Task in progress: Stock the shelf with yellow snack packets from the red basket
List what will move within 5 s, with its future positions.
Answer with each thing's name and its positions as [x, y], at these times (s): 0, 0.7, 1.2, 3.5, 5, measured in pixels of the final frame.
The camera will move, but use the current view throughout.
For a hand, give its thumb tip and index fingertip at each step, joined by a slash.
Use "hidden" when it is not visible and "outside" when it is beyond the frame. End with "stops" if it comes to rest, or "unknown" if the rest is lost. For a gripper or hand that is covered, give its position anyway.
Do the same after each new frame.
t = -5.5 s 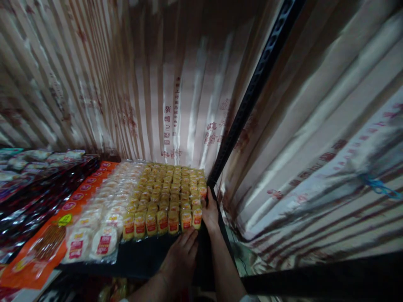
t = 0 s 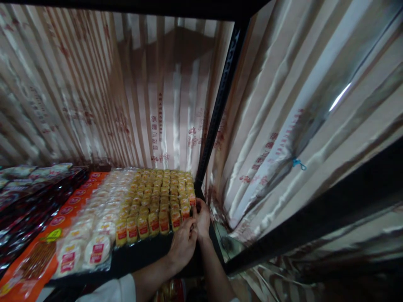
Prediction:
yellow snack packet with red label: hidden hidden hidden outside [196, 207]
left hand: [194, 230]/[197, 222] [183, 254]/[191, 246] outside outside [187, 238]/[195, 226]
right hand: [194, 205]/[194, 200] [197, 214]/[198, 208] outside/[143, 298] outside/[136, 299] [199, 208]/[200, 201]

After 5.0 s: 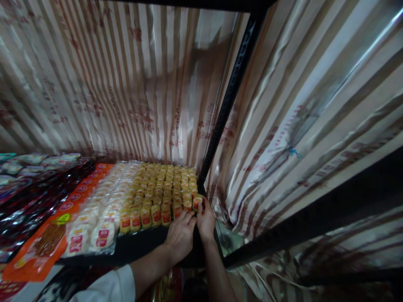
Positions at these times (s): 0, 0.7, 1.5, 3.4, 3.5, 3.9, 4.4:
yellow snack packet with red label: hidden hidden hidden hidden hidden [133, 301] [156, 277]
left hand: [188, 231]/[197, 220] [188, 234]/[194, 224] [183, 258]/[191, 252] unknown
right hand: [201, 203]/[203, 197] [196, 206]/[200, 199] [197, 217]/[201, 208] outside outside [142, 298]/[141, 285] [156, 288]/[157, 271]

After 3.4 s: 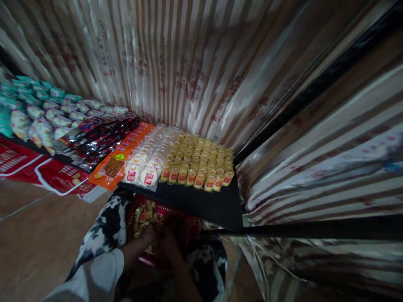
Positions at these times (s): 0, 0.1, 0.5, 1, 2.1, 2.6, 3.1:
yellow snack packet with red label: hidden hidden [167, 227] [191, 219] [230, 184] stops
right hand: [159, 235]/[155, 225] [159, 236]/[157, 225] [174, 227]/[173, 220] [193, 225]/[190, 216] [233, 188]/[233, 184] [230, 190]/[231, 183] [231, 192]/[237, 184]

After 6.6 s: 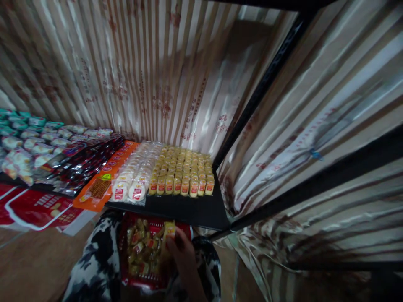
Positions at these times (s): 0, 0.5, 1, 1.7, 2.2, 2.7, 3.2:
yellow snack packet with red label: [168, 237] [202, 211] [215, 187] [219, 160] [217, 162] [218, 161] hidden
right hand: [170, 239]/[170, 228] [203, 210]/[204, 203] [218, 187]/[221, 180] [212, 189]/[221, 185] [211, 190]/[217, 185] [212, 190]/[216, 185] [211, 190]/[220, 185]

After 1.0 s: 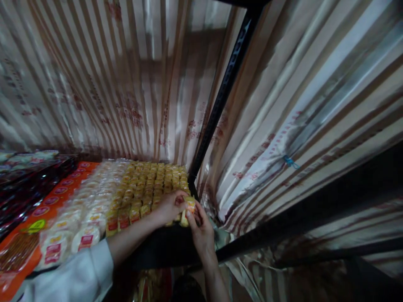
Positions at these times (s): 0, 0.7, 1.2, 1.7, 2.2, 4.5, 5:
yellow snack packet with red label: [188, 211] [192, 171] [191, 173] [192, 173] hidden [189, 175] [189, 175]
left hand: [185, 205]/[189, 199] [190, 169]/[191, 165] [190, 172]/[195, 168] [190, 172]/[194, 172] unknown

